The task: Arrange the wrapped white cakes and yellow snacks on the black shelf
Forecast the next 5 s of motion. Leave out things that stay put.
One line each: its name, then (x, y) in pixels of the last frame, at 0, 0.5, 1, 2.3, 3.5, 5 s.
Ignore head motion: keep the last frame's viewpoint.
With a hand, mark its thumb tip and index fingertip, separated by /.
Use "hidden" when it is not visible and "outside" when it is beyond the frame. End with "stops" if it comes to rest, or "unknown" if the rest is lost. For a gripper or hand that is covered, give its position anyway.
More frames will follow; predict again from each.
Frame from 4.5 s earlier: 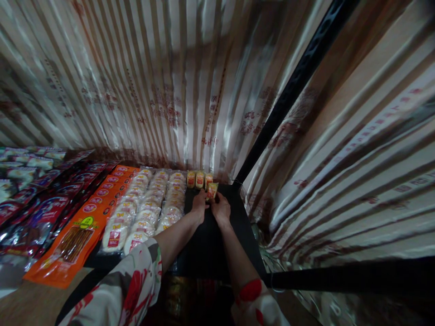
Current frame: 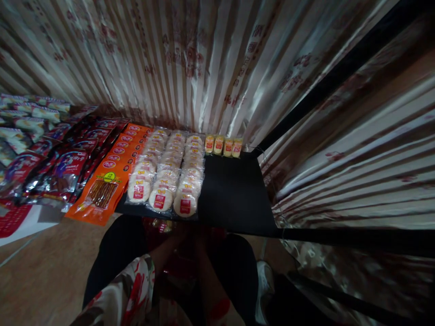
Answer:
yellow snack packet with red label: hidden hidden hidden (223, 224) (251, 173) (249, 149)

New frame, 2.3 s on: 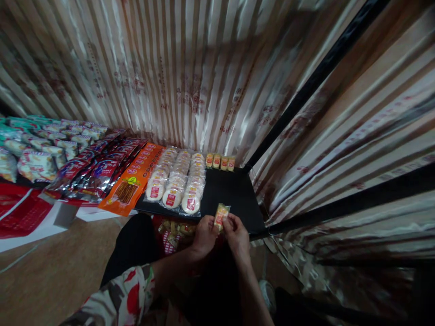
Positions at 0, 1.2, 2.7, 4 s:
yellow snack packet with red label: (221, 216) (243, 181) (241, 164) (238, 165)
left hand: (218, 224)/(218, 222) (240, 189)/(238, 190) (235, 174)/(235, 170) (223, 216)/(230, 214)
right hand: (225, 217)/(225, 214) (242, 190)/(244, 185) (239, 169)/(240, 168) (230, 209)/(227, 204)

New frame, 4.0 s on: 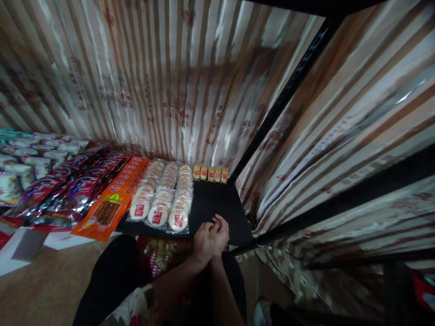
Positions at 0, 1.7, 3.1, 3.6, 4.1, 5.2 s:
yellow snack packet with red label: hidden hidden hidden (183, 253) (174, 267) (179, 259)
right hand: (217, 222)/(215, 216) (180, 245)/(177, 242) (178, 251)/(176, 255) (188, 253)/(186, 260) (187, 267)/(188, 257) (179, 267)/(175, 253)

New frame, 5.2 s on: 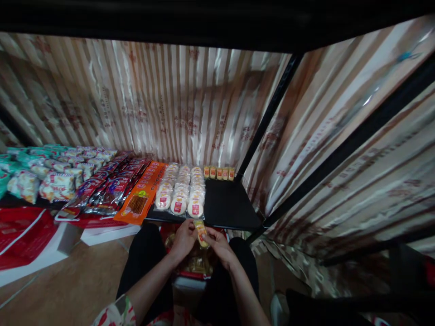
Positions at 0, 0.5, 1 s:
yellow snack packet with red label: (201, 234) (216, 219) (222, 199)
left hand: (196, 231)/(198, 225) (210, 216)/(212, 212) (221, 201)/(220, 196)
right hand: (203, 235)/(198, 230) (219, 219)/(212, 216) (221, 201)/(220, 201)

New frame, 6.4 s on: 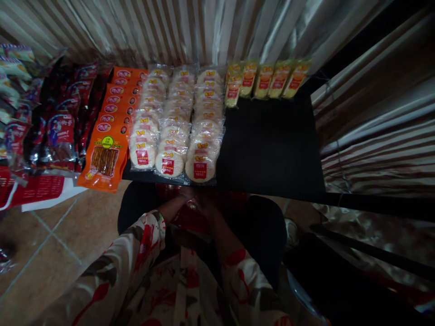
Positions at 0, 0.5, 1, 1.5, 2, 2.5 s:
right hand: (190, 199)/(190, 199) (193, 196)/(190, 190) unknown

